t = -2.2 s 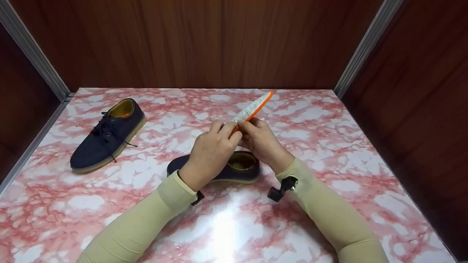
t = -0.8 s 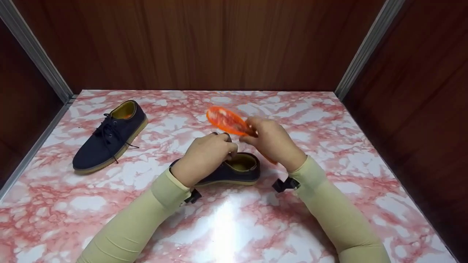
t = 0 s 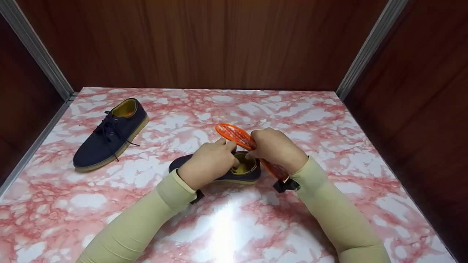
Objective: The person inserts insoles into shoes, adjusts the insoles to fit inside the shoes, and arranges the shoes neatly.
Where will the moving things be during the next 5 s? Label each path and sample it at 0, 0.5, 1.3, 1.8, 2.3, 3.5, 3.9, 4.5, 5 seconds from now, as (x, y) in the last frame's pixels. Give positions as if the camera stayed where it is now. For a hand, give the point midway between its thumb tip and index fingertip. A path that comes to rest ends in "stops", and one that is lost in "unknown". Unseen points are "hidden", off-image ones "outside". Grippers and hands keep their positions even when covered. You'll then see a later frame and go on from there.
orange insole: (252, 147) (253, 148) (254, 147) (252, 148) (251, 148) (258, 139) (270, 144) (268, 150) (252, 155)
left hand: (236, 164) (233, 161) (220, 167) stops
right hand: (254, 152) (255, 152) (257, 151) (254, 149) (248, 141) (257, 136) (265, 142) (265, 146) (254, 152)

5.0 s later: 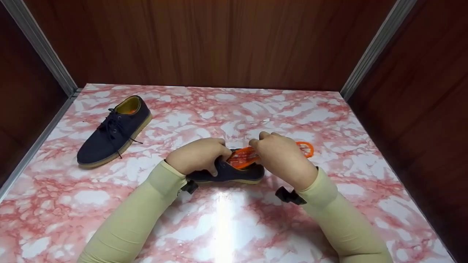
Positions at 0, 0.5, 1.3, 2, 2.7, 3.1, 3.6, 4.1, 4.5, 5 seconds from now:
orange insole: (254, 155) (256, 155) (250, 156) (254, 156) (252, 156) (249, 156) (246, 157) stops
right hand: (257, 152) (262, 157) (259, 157) (267, 157) (264, 156) (261, 156) (258, 152) stops

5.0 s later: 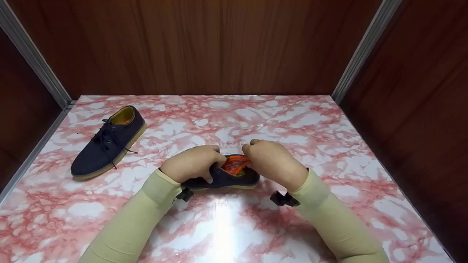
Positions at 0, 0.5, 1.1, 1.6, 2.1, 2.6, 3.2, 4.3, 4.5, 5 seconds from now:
right hand: (251, 159) (251, 158) (248, 158) (255, 163) (248, 159) (247, 160) (246, 160) (252, 159) (253, 162) (261, 160)

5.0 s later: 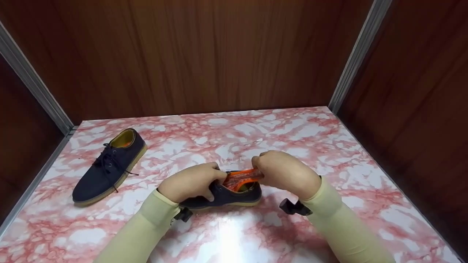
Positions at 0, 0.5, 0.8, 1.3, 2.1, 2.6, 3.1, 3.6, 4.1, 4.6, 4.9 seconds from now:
left hand: (218, 192) (219, 192) (226, 186) (225, 181) (219, 190) (218, 192) (223, 190) stops

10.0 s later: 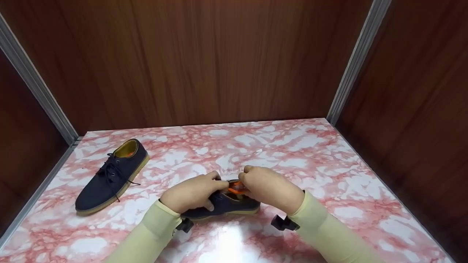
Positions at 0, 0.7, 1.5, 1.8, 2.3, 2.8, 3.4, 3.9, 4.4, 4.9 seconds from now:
orange insole: (237, 188) (237, 187) (234, 191) (232, 190) (229, 195) (231, 194) (231, 192) (230, 194) (230, 194) (233, 192)
right hand: (248, 186) (252, 185) (246, 189) (242, 188) (239, 191) (237, 191) (239, 190) (238, 191) (237, 193) (242, 193)

